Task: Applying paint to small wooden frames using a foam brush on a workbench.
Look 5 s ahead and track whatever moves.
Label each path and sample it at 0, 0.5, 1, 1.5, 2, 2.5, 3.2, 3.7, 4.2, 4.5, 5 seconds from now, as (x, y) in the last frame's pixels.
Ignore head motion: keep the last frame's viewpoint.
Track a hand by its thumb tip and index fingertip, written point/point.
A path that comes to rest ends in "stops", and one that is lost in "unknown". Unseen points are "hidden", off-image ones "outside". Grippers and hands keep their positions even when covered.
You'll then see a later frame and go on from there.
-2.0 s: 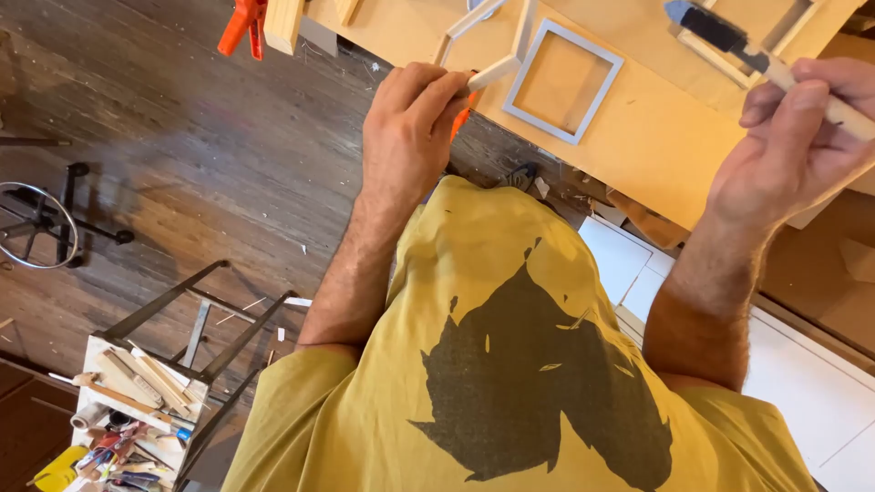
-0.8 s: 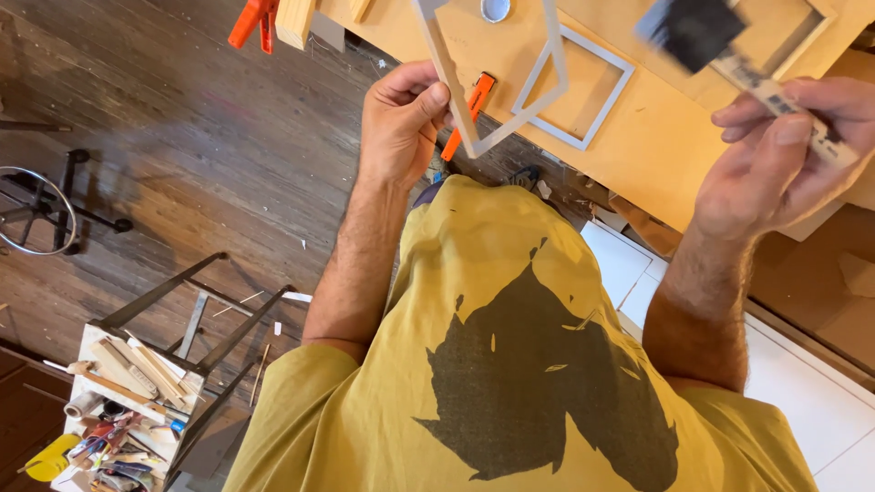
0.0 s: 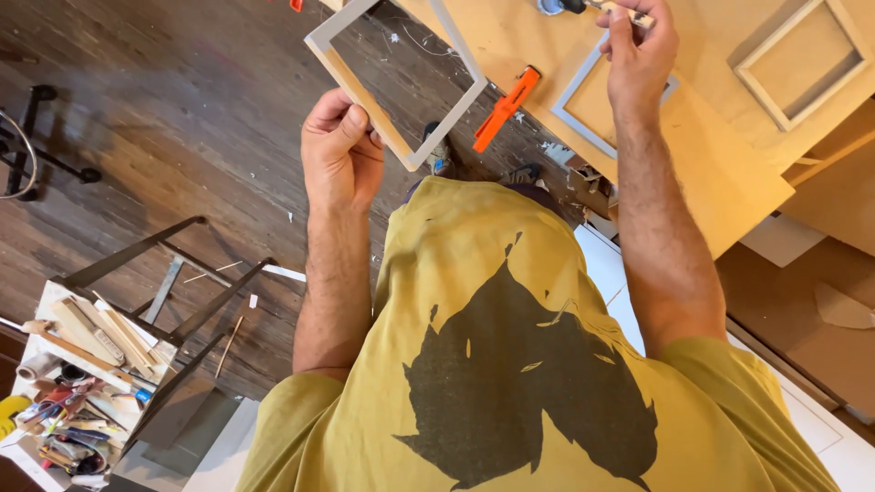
foam brush with wooden handle: (602, 7) (617, 1) (730, 23) (710, 69) (694, 102) (666, 107) (653, 132) (636, 192) (644, 195) (645, 203) (653, 165)
blue-painted square wooden frame: (396, 66) (402, 39) (542, 43) (609, 69) (608, 86) (602, 96) (598, 98) (597, 85) (594, 74) (599, 68) (602, 70)
left hand: (361, 109)/(363, 99) (369, 83)/(370, 70) (491, 70)/(495, 57) (541, 87)/(545, 70) (541, 103)/(546, 83) (534, 114)/(540, 94) (530, 118)/(536, 99) (529, 105)/(542, 90) (526, 92)/(536, 76) (532, 87)/(539, 68) (532, 82)/(545, 66)
right hand: (621, 7)/(619, 6) (633, 7)/outside (783, 61)/(763, 24) (733, 96)/(726, 70) (722, 120)/(711, 106) (694, 120)/(677, 109) (676, 145)/(666, 138) (662, 201)/(642, 202) (664, 206)/(646, 205) (665, 212)/(645, 213) (674, 177)/(657, 172)

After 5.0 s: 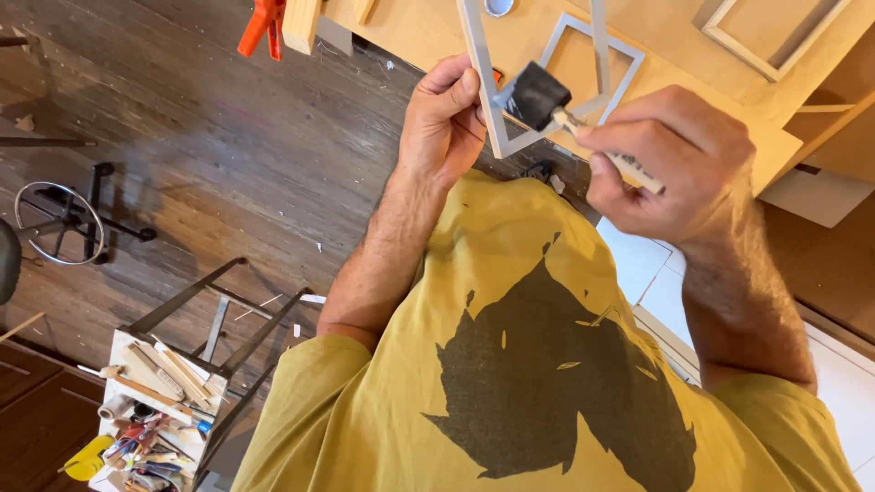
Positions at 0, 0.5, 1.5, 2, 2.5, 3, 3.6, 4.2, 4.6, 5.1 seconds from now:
foam brush with wooden handle: (580, 133) (582, 182) (613, 72) (671, 27) outside (737, 131) (755, 98) (603, 47) (592, 99) (817, 66)
blue-painted square wooden frame: (536, 52) (530, 50) (555, 65) (570, 86) (561, 81) (536, 51) (534, 57) (551, 67) (547, 54) (515, 12)
left hand: (472, 77)/(482, 60) (467, 75)/(476, 56) (489, 91)/(493, 72) (502, 109)/(508, 88) (490, 109)/(501, 91) (470, 75)/(483, 61) (472, 88)/(485, 69) (486, 98)/(492, 76) (482, 85)/(486, 65) (459, 46)/(465, 41)
right hand: (604, 141)/(583, 139) (607, 192)/(589, 200) (622, 62)/(609, 55) unknown

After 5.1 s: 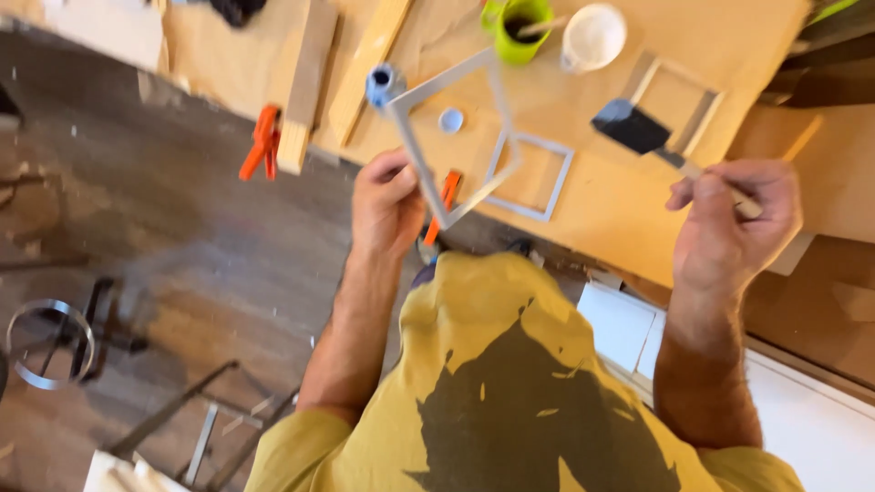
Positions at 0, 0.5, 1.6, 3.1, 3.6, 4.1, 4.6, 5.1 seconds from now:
foam brush with wooden handle: (677, 161) (664, 203) (717, 137) (643, 184) (596, 126) (681, 108) (701, 212) (779, 286)
blue-painted square wooden frame: (455, 139) (477, 118) (608, 69) (527, 165) (528, 185) (522, 178) (504, 126) (619, 209)
left hand: (416, 165)/(420, 161) (443, 150)/(440, 143) (525, 125)/(531, 110) (477, 197)/(480, 186) (478, 199)/(483, 187) (469, 194)/(476, 182) (449, 152)/(457, 138) (588, 194)/(588, 186)
right hand: (703, 175)/(716, 178) (685, 210)/(702, 204) (759, 113)/(741, 123) (685, 179)/(668, 177) (632, 134)/(620, 122) (712, 99)/(715, 103) (740, 204)/(742, 214) (827, 290)/(820, 307)

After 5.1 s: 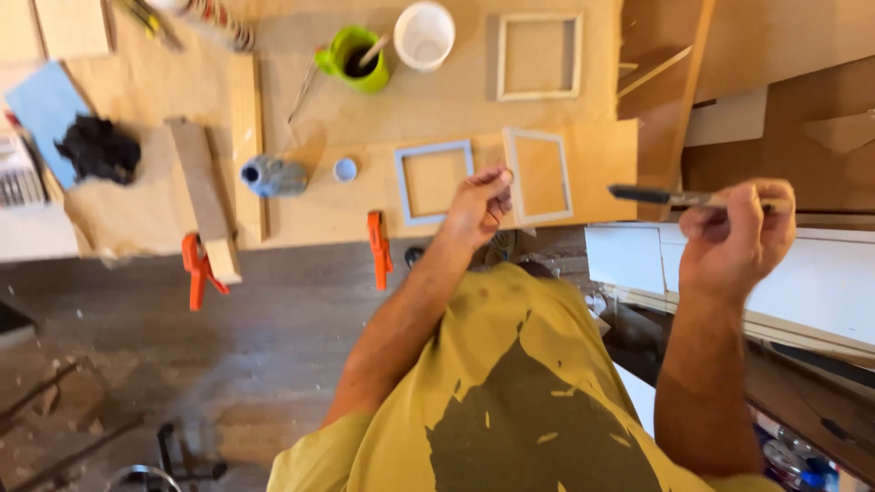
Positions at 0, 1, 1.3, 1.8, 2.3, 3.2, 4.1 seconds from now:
foam brush with wooden handle: (697, 200) (795, 238) (745, 180) (377, 166) (357, 179) (307, 214) (353, 193)
bare-wood square frame: (539, 56) (554, 29) (494, 151) (212, 347) (108, 378) (181, 343) (217, 362)
left hand: (506, 176)/(503, 168) (488, 71)/(487, 64) (451, 177)/(434, 156) (240, 347)/(236, 337) (201, 367)/(194, 352) (278, 302)/(286, 294) (305, 306)/(317, 297)
right hand: (741, 185)/(743, 205) (842, 239)/(832, 254) (778, 184)/(768, 192) (386, 165)/(387, 157) (361, 183)/(359, 176) (314, 188)/(314, 186) (359, 160)/(352, 168)

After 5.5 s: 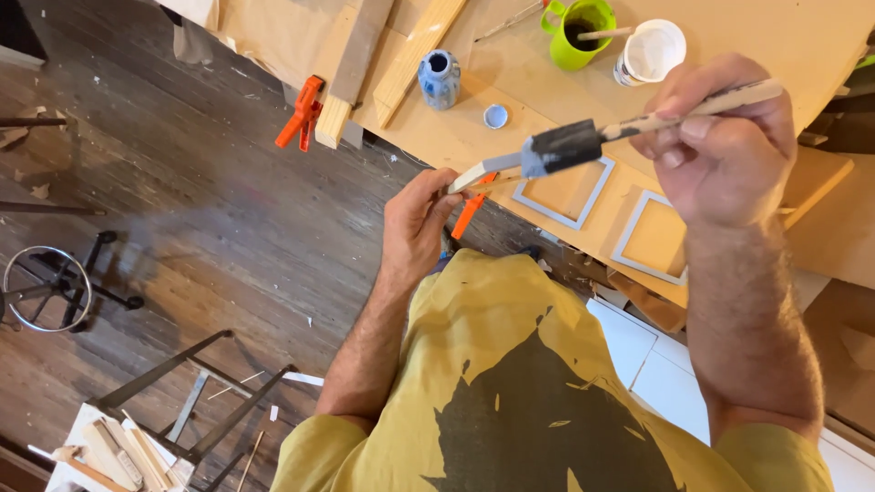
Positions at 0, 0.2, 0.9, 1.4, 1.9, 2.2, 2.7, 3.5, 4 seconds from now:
foam brush with wooden handle: (645, 123) (620, 125) (664, 113) (557, 112) (527, 115) (532, 92) (607, 97) (652, 115) (702, 91)
bare-wood square frame: (509, 169) (500, 173) (511, 165) (432, 155) (379, 166) (417, 159) (459, 155) (533, 157) (531, 150)
left hand: (456, 191)/(467, 191) (457, 192)/(467, 190) (447, 193)/(457, 184) (371, 201)/(374, 184) (327, 206)/(328, 193) (359, 187)/(367, 182) (393, 179)/(403, 174) (468, 179)/(478, 174) (456, 180)/(465, 169)
right hand: (682, 123)/(668, 116) (665, 104)/(647, 107) (701, 84)/(690, 90) (571, 111)/(562, 105) (537, 121)/(534, 109) (560, 70)/(549, 75) (631, 75)/(621, 82) (693, 92)/(678, 94) (748, 72)/(734, 78)

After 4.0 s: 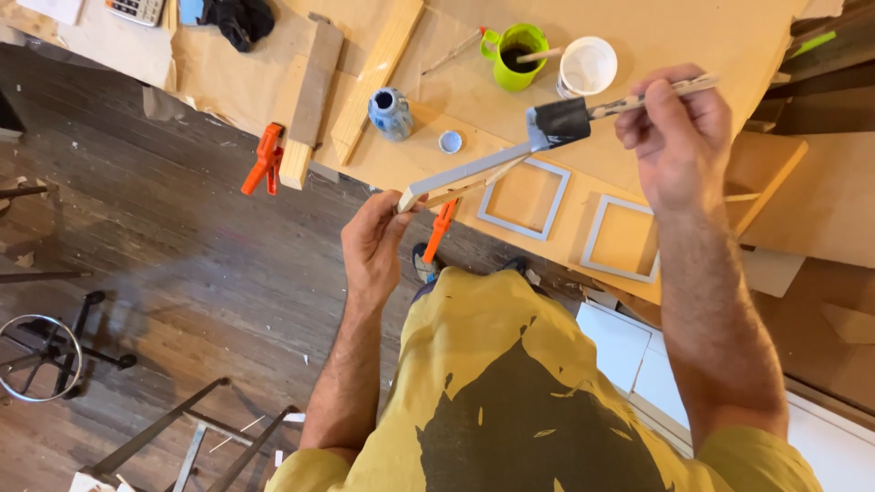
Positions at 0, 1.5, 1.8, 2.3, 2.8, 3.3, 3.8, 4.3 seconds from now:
foam brush with wooden handle: (621, 105) (522, 116) (483, 131) (502, 119) (453, 145) (478, 148) (549, 145) (618, 133)
bare-wood square frame: (473, 176) (395, 185) (361, 187) (361, 188) (386, 196) (434, 195) (461, 199) (474, 195)
left hand: (405, 212)/(413, 201) (342, 219)/(349, 211) (310, 222)/(312, 212) (312, 223)/(315, 212) (336, 217)/(348, 212) (378, 219)/(389, 214) (407, 223)/(418, 215) (406, 228)/(412, 212)
right hand: (658, 84)/(646, 91) (535, 108)/(532, 113) (491, 130)/(488, 124) (517, 113)/(517, 111) (470, 118)/(466, 126) (502, 125)/(493, 128) (572, 119)/(561, 125) (653, 114)/(642, 120)

